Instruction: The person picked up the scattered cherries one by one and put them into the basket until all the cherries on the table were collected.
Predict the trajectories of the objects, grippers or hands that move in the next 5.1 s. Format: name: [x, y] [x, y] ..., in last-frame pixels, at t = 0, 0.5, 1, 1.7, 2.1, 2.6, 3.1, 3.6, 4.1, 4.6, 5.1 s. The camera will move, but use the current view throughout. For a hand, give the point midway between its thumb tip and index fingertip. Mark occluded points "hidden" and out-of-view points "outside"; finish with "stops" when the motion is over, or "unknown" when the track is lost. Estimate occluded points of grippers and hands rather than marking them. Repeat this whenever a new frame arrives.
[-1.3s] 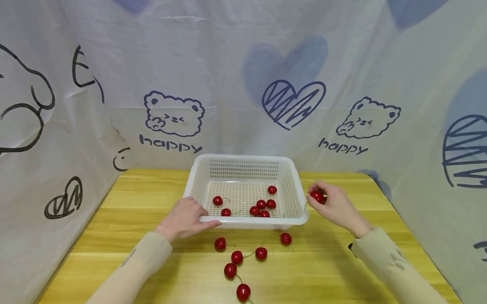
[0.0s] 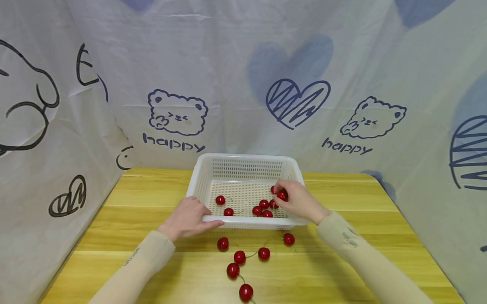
red cherry: [282, 195] [283, 200] [275, 213] stops
red cherry: [289, 239] [289, 239] [289, 239] [289, 239] [289, 239] [289, 239] [289, 239] [289, 239] [288, 240] [288, 241] [288, 249]
right hand: [271, 194] [272, 198] [273, 199] [271, 199] [272, 207] [280, 227] [283, 240] [280, 244] [280, 247] [280, 246] [278, 251]

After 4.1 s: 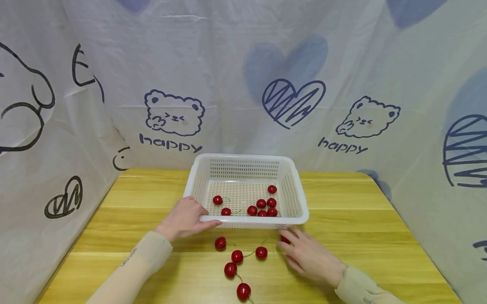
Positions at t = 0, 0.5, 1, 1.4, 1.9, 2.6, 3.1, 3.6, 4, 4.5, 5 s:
red cherry: [285, 239] [285, 240] [285, 248] [284, 255] [286, 261] [279, 260] [274, 246] [275, 209] [281, 186] [278, 183] [274, 190]
right hand: [277, 246] [277, 245] [275, 250] [278, 253] [280, 259] [271, 256] [267, 243] [268, 206] [274, 184] [272, 182] [269, 188]

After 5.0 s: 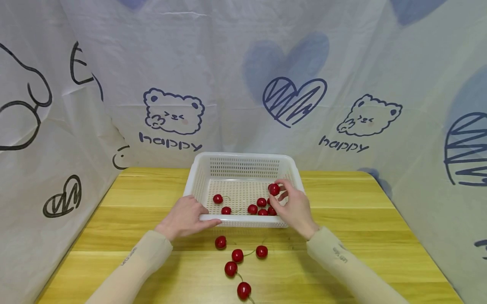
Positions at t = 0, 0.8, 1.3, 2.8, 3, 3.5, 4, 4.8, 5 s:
red cherry: [274, 189] [284, 205] stops
left hand: [212, 220] [213, 219] [213, 219] [226, 231] [231, 248] [233, 262] [236, 266] [234, 270] [233, 270]
right hand: [269, 187] [272, 193] [260, 212] [265, 221] [271, 221] [283, 206] [300, 184] stops

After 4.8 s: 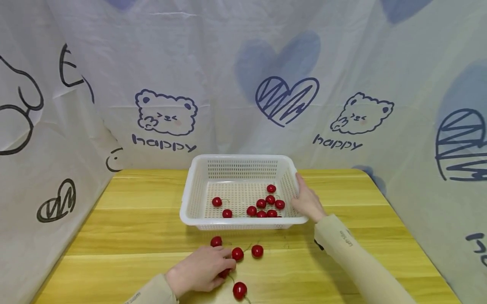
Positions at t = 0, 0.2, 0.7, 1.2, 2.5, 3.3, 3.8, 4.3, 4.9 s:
red cherry: [224, 273] [223, 273] [220, 272] [223, 266] [227, 211] [217, 194] [215, 195] hidden hidden
left hand: [229, 270] [229, 270] [226, 270] [229, 263] [234, 210] [223, 189] [221, 191] [221, 188] [221, 186]

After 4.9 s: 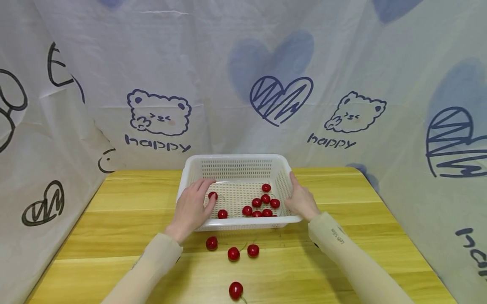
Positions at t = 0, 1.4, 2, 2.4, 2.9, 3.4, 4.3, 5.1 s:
red cherry: [212, 243] [212, 243] [212, 243] [212, 243] [212, 243] [213, 246] [213, 253] hidden
left hand: [215, 186] [237, 226] [237, 244] [229, 245] [218, 241] [214, 241] [216, 249] [219, 252]

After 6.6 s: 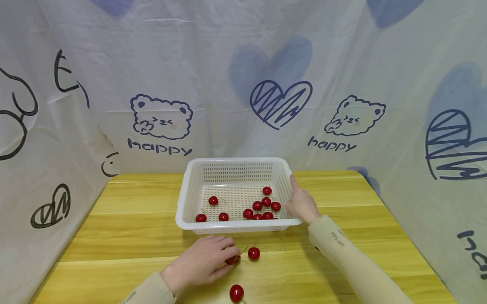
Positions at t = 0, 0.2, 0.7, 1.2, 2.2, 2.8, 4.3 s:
red cherry: [231, 259] [232, 255] [229, 234] [224, 213] [213, 195] [212, 197] [215, 211]
left hand: [235, 255] [237, 251] [235, 231] [230, 210] [218, 191] [217, 193] [224, 204]

